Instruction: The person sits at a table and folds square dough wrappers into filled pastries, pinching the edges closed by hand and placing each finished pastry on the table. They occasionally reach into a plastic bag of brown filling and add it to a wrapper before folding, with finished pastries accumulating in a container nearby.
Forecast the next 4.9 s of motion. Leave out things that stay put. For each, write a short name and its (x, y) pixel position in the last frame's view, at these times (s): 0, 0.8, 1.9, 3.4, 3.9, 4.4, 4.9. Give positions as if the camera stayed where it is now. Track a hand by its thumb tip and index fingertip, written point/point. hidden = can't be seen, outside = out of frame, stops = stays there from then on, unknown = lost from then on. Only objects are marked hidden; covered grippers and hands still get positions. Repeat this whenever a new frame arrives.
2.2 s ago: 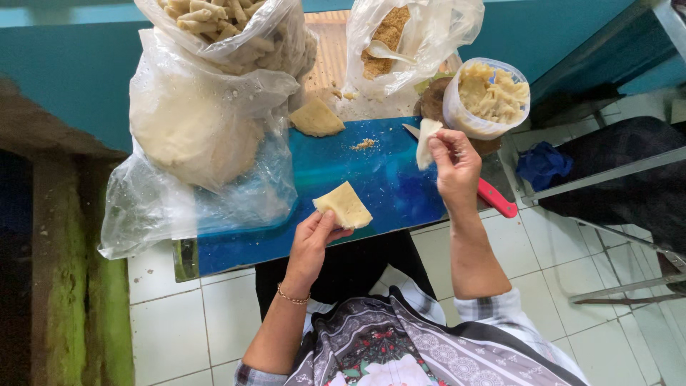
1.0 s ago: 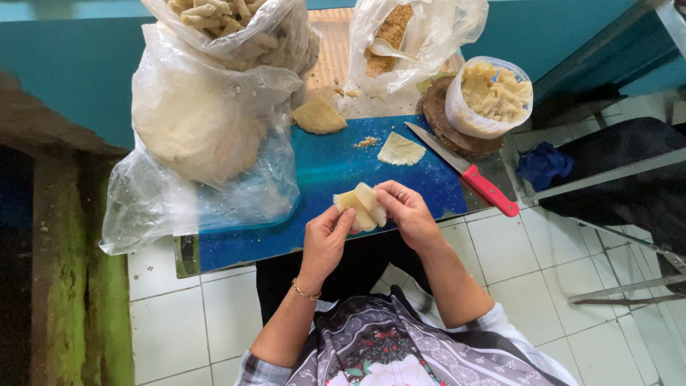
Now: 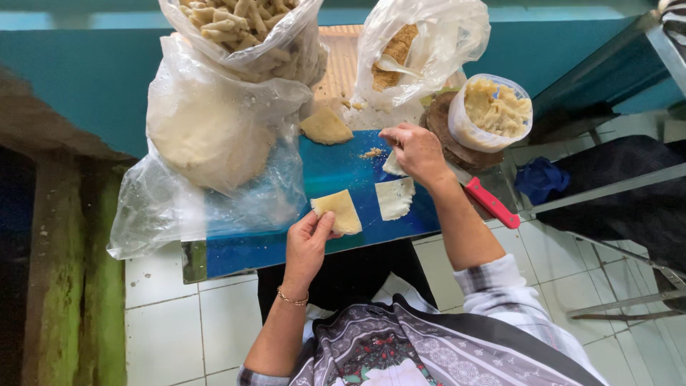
square dough wrapper: (337, 212) (326, 212) (327, 212) (332, 214) (332, 214) (338, 215) (352, 215)
square dough wrapper: (393, 164) hidden (374, 145) stops
square dough wrapper: (394, 198) (394, 198) (394, 198) (375, 171) (374, 171) (377, 157) (377, 157)
left hand: (330, 214)/(339, 209) (316, 215)/(327, 208) (318, 216)/(327, 208) (324, 219)/(332, 211) (324, 219)/(333, 212) (329, 222)/(339, 216) (352, 219)/(358, 213)
right hand: (387, 143)/(380, 136) (338, 184)/(354, 148) (380, 131)/(379, 129) (381, 151)/(390, 149) (379, 155)/(383, 150) (389, 155)/(389, 147) (367, 216)/(364, 210)

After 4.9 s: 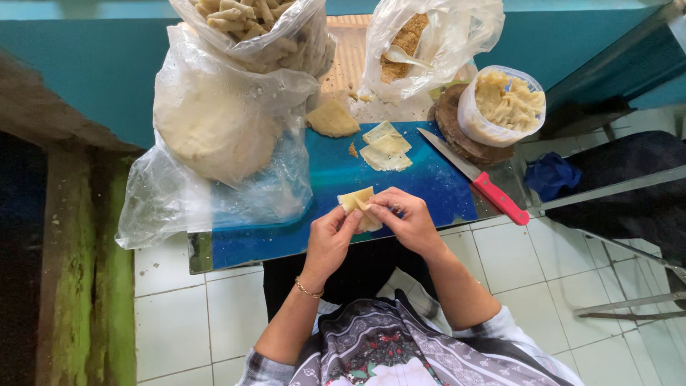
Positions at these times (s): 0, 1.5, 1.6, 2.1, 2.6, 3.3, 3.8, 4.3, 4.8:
square dough wrapper: (358, 209) (346, 203) (347, 204) (351, 205) (353, 206) (343, 206) (350, 210) (352, 204) (353, 213)
square dough wrapper: (362, 202) (389, 167) stops
square dough wrapper: hidden hidden hidden hidden (362, 202) (403, 166) (388, 184) stops
square dough wrapper: hidden hidden hidden hidden hidden hidden hidden (356, 198) (370, 209)
left hand: (357, 213)/(363, 207) (335, 215)/(347, 203) (337, 215)/(349, 203) (344, 215)/(354, 206) (348, 212)/(355, 207) (338, 207)/(343, 204) (343, 210)/(350, 212) (348, 212)/(355, 207) (345, 213)/(350, 204)
right hand: (373, 210)/(369, 204) (395, 189)/(388, 171) (395, 187)/(391, 171) (370, 205)/(374, 191) (372, 203)/(367, 200) (417, 184)/(410, 173) (395, 194)/(393, 184) (363, 217)/(362, 210) (391, 200)/(389, 196)

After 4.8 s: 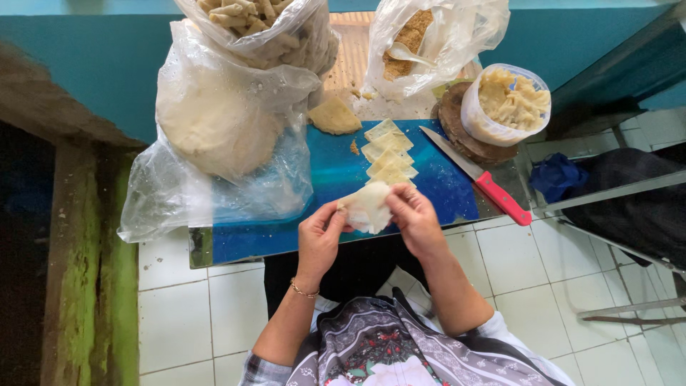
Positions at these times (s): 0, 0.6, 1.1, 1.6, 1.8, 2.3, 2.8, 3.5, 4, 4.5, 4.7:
square dough wrapper: (354, 210) (346, 208) (389, 212) stops
square dough wrapper: (371, 207) (384, 196) (391, 193) stops
left hand: (345, 210)/(351, 202) (336, 207)/(344, 200) (380, 222)/(378, 212) (380, 230)/(387, 215) (381, 224)/(382, 212) (380, 221)/(376, 216) (377, 220)/(373, 213) (376, 215)/(377, 206) (375, 215)/(375, 204) (378, 206)/(376, 199) (380, 183)/(380, 174)
right hand: (392, 198)/(390, 194) (386, 210)/(389, 201) (396, 210)/(397, 197) (394, 213)/(392, 201) (391, 203)/(388, 192) (458, 162)/(470, 133) (510, 146)/(517, 130) (420, 196)/(390, 184) (414, 169)/(379, 164) (419, 144)/(381, 136) (415, 151)/(382, 133)

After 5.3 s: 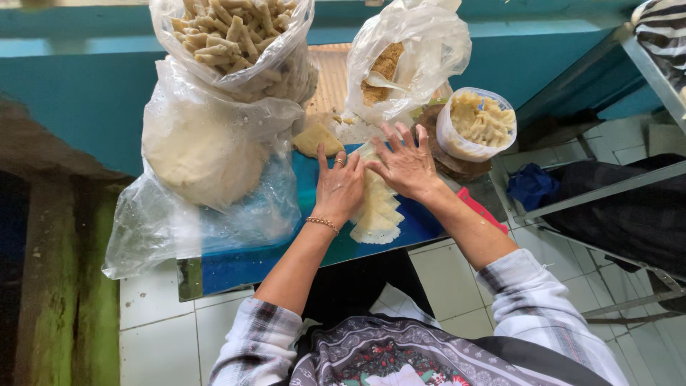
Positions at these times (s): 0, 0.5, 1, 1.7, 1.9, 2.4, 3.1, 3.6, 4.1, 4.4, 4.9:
white plastic spoon: (383, 81) (383, 81) (383, 81) (383, 81) (383, 81) (383, 81) (382, 92) (396, 133) (384, 222) (384, 226) (414, 83)
left hand: (358, 175)/(358, 167) (359, 174)/(360, 163) (358, 175)/(359, 164) (367, 190)/(360, 159) (365, 185)/(359, 160) (366, 173)/(362, 165) (363, 169)/(359, 164) (355, 174)/(356, 168) (366, 243)/(378, 226) (359, 245)/(369, 230) (361, 240)/(350, 234)
right hand: (370, 164)/(375, 137) (385, 165)/(369, 138) (399, 155)/(390, 141) (406, 213)/(408, 196) (465, 150)/(471, 133) (403, 128)/(403, 115) (391, 89)/(388, 89) (409, 134)/(409, 131) (404, 226)/(398, 218) (408, 231)/(396, 220) (429, 80)/(428, 76)

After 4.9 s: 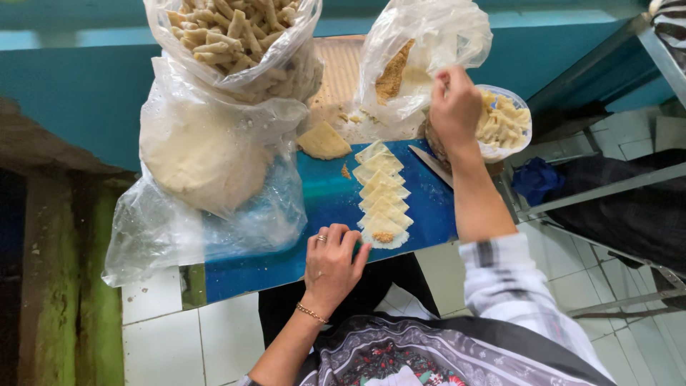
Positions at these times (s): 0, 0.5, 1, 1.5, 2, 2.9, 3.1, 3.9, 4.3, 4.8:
white plastic spoon: (424, 79) (394, 69) stops
left hand: (368, 245)/(357, 239) (367, 244)/(360, 241) (383, 250)/(380, 241) (380, 237)/(377, 231) (369, 221)/(368, 216) (376, 254)/(373, 252) (378, 251)/(372, 251) (381, 256)/(380, 248) (380, 250)/(381, 244) (383, 248)/(383, 240)
right hand: (441, 77)/(439, 72) (402, 237)/(411, 229) (390, 248)/(396, 234) (387, 235)/(386, 230) (380, 239)/(385, 232) (381, 247)/(388, 242) (385, 253)/(389, 248) (388, 248)/(391, 244) (390, 248)/(393, 244) (396, 241)/(394, 234)

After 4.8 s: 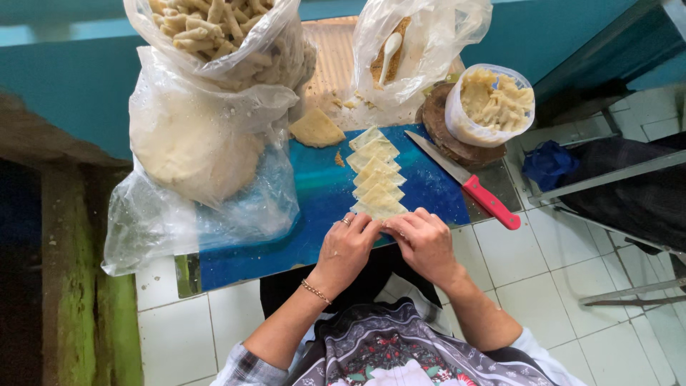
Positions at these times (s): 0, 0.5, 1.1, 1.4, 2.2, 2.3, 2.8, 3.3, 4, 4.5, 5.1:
square dough wrapper: (383, 224) (354, 214) hidden hidden hidden hidden hidden hidden hidden hidden hidden
square dough wrapper: (379, 206) (379, 206) (379, 206) (379, 206) (374, 210) (375, 208) (367, 211) stops
left hand: (378, 236)/(377, 229) (349, 220)/(342, 220) (288, 26)/(285, 25) outside (358, 227)/(360, 223) (358, 228)/(360, 224) (341, 215)/(342, 210) (338, 215)/(340, 209) (353, 230)/(357, 215) (352, 230)/(353, 217) (335, 218)/(341, 206)
right hand: (391, 230)/(389, 222) (347, 169)/(332, 158) (344, 169)/(336, 165) (341, 157)/(336, 156) (383, 211)/(390, 207) (392, 208)/(386, 204) (365, 186)/(342, 164) (372, 178)/(355, 167) (383, 188)/(356, 172) (368, 180)/(344, 165) (389, 196)/(357, 184)

